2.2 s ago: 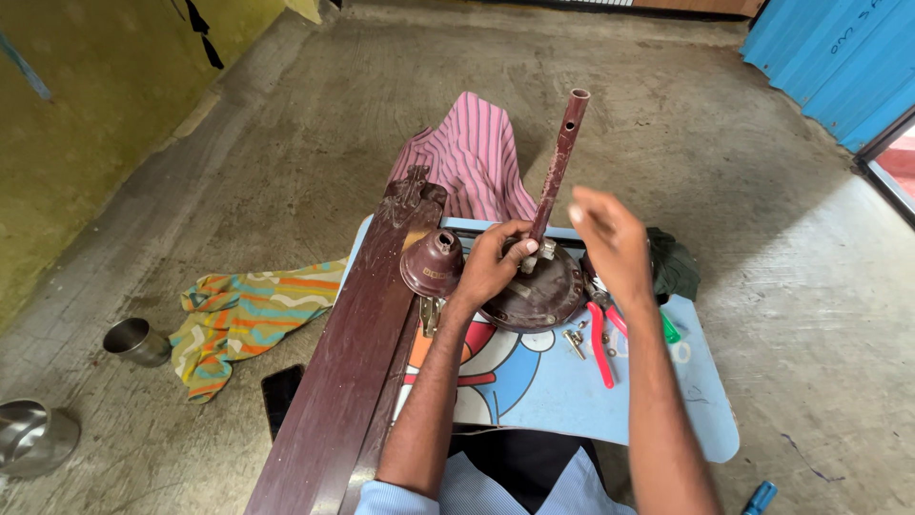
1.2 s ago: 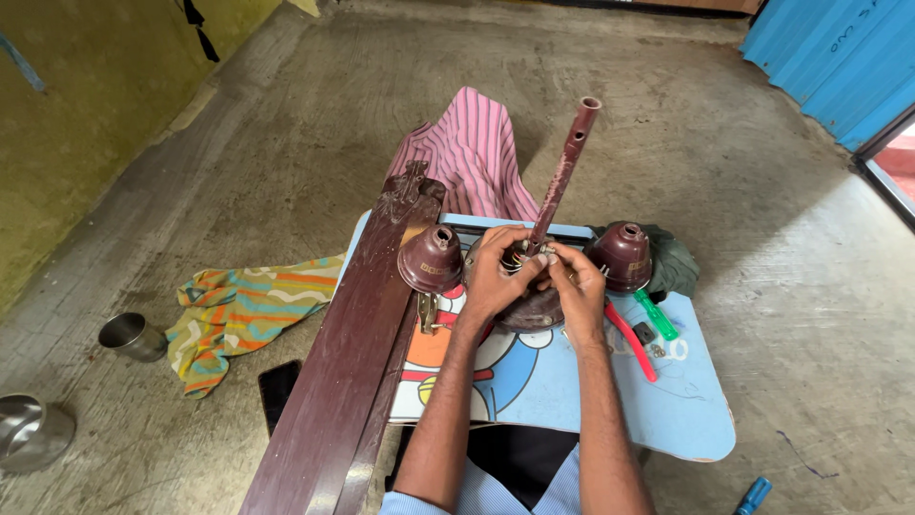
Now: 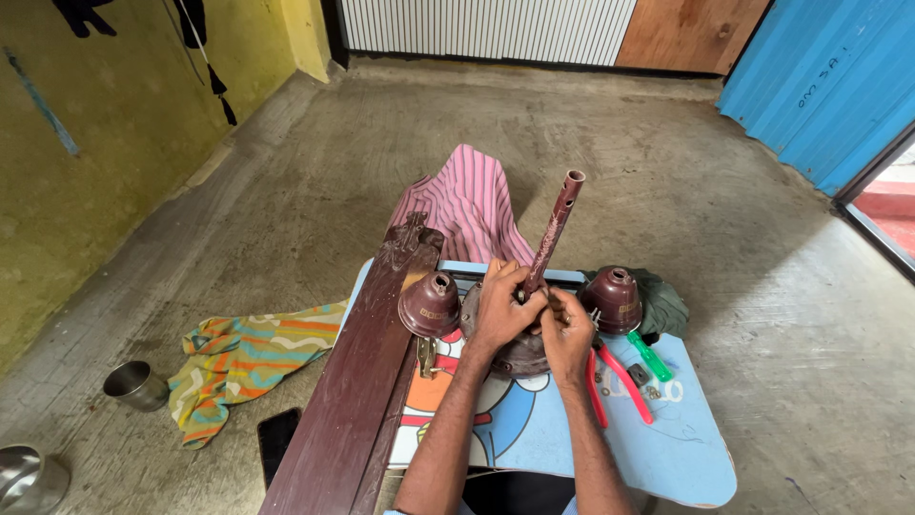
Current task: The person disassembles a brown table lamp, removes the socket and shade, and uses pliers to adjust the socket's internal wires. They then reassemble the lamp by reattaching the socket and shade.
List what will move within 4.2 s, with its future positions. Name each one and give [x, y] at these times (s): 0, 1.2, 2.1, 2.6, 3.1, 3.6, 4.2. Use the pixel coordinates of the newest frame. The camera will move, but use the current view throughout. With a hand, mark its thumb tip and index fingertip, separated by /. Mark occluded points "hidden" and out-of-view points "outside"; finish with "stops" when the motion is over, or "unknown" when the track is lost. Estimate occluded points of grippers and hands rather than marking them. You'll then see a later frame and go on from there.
red-handled pliers: [606, 366] [606, 366] [606, 366] [606, 366] [606, 366] [584, 362] [588, 350]
right hand: [543, 304]/[545, 289] [549, 300]/[540, 294] [548, 302]/[541, 295] [548, 302]/[541, 290] [580, 373]/[604, 352] [577, 370]/[598, 356] [588, 361]/[606, 380]

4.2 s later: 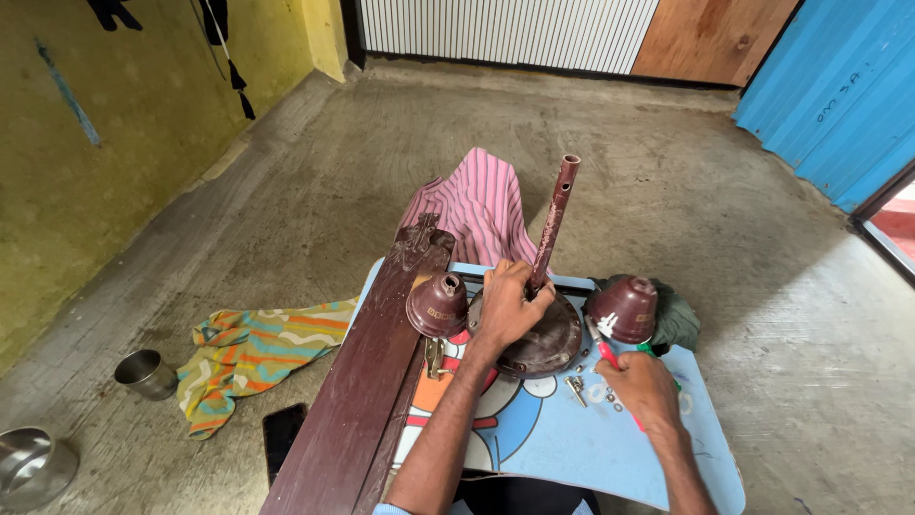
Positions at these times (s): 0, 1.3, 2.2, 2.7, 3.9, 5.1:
red-handled pliers: [606, 353] [587, 359] [588, 357] [588, 358] [613, 361] [588, 376]
left hand: [549, 289]/[537, 287] [546, 305]/[546, 299] [549, 304]/[549, 298] [548, 304]/[551, 299] stops
right hand: [599, 366]/[617, 386] [593, 382]/[581, 387] [589, 371]/[565, 370] [588, 375]/[554, 361] [610, 370]/[590, 374] [581, 396]/[554, 390]

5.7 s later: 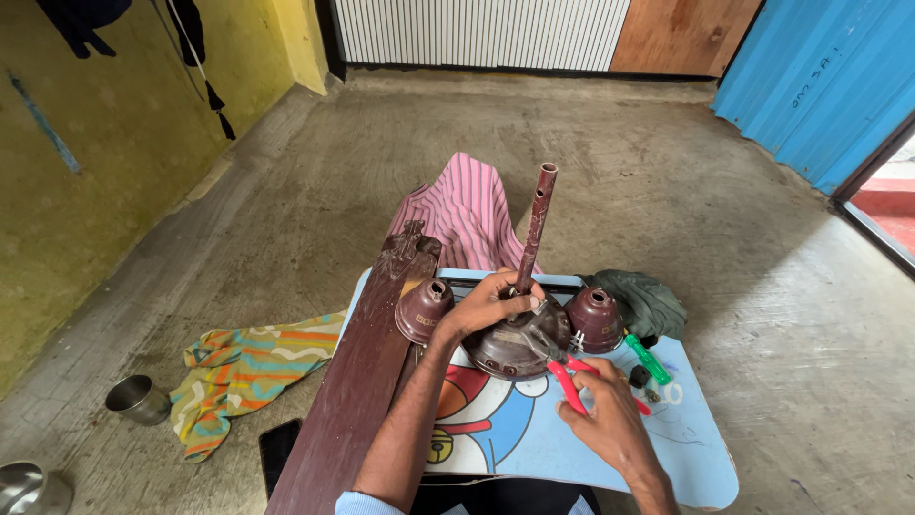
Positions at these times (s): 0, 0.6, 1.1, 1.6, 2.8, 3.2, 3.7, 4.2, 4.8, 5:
red-handled pliers: [563, 369] [561, 365] [573, 360] [588, 333] [580, 330] stops
right hand: [560, 406]/[573, 396] [555, 397]/[570, 388] [569, 394]/[581, 379] [595, 375]/[604, 347] [582, 367]/[591, 338] [581, 367]/[593, 341] [583, 360]/[596, 336] [592, 363]/[595, 337] stops

